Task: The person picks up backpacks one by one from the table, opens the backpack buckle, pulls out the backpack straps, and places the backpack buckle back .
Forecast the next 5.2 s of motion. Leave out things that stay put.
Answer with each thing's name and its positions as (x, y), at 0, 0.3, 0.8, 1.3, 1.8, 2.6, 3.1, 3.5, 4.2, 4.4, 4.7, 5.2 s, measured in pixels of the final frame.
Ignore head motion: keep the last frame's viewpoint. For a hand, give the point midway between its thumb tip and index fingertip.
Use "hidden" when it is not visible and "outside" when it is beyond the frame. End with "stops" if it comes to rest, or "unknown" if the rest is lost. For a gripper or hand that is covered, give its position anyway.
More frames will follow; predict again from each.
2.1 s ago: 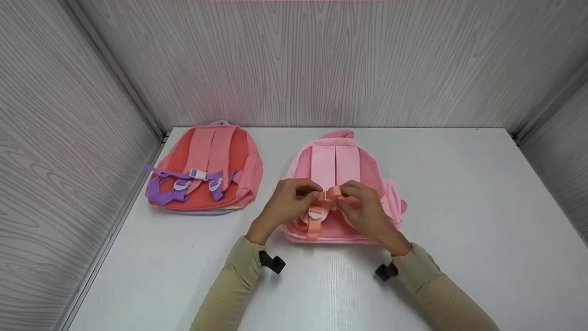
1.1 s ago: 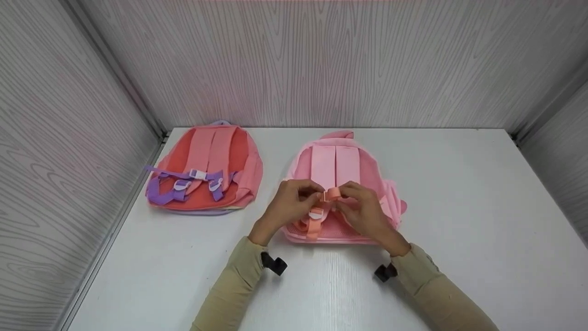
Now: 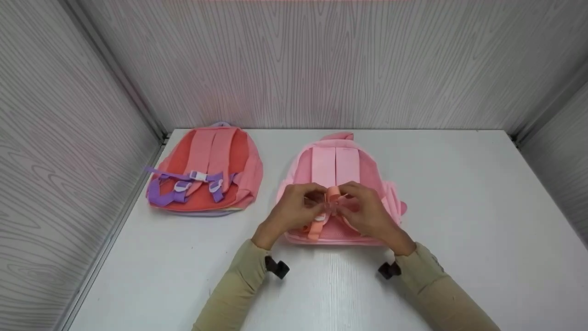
right hand: (325, 197) (327, 194) (327, 195) (330, 194) (331, 192) (332, 191) (333, 190) (337, 191) (354, 176) (361, 176) (371, 179) (374, 193)

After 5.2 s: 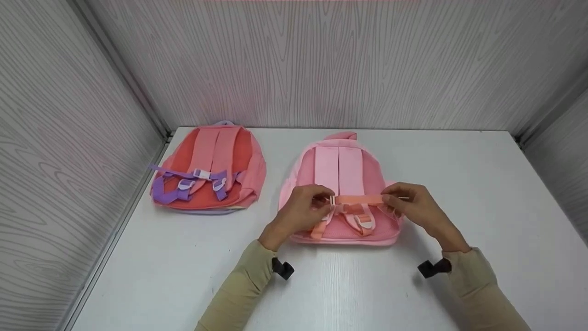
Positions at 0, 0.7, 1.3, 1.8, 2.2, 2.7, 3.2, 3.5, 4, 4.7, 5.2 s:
left hand: (330, 197) (339, 196) (344, 196) (352, 198) (359, 199) (363, 198) (368, 198) (371, 198) (374, 199) (377, 200) (381, 200)
right hand: (377, 193) (381, 192) (386, 192) (387, 192) (387, 193) (386, 195) (388, 195) stops

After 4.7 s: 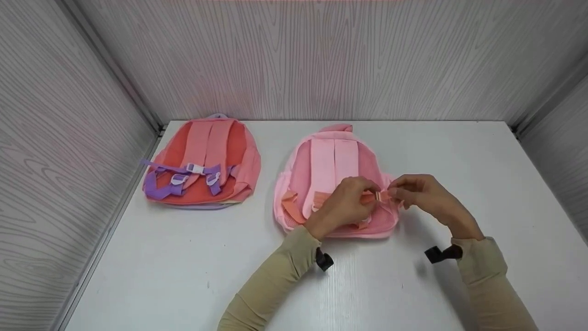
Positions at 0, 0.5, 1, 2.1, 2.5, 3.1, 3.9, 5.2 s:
left hand: (373, 192) (376, 193) (380, 193) (375, 193) (365, 187) (312, 177) (281, 189) (281, 204)
right hand: (385, 188) (387, 188) (388, 190) (391, 186) (389, 185) (394, 189) (395, 198) (389, 202)

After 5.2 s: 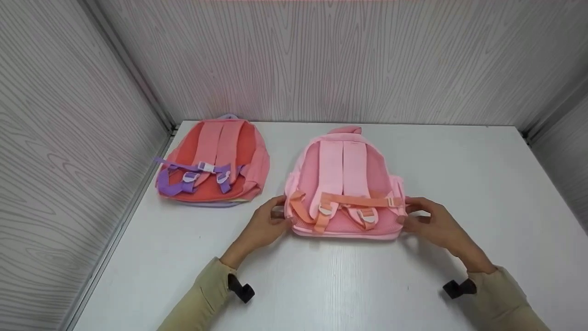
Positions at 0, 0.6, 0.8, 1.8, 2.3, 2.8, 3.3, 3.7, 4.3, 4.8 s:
light pink backpack with orange straps: (344, 185) (352, 183) (357, 184) (389, 179) (406, 175) (418, 172) (428, 170) (437, 168) (450, 167) (459, 167)
left hand: (289, 204) (297, 201) (302, 202) (335, 198) (353, 196) (366, 195) (377, 192) (386, 192) (401, 193) (409, 192)
right hand: (396, 204) (405, 205) (410, 206) (440, 203) (456, 201) (469, 199) (482, 198) (493, 197) (511, 197) (520, 195)

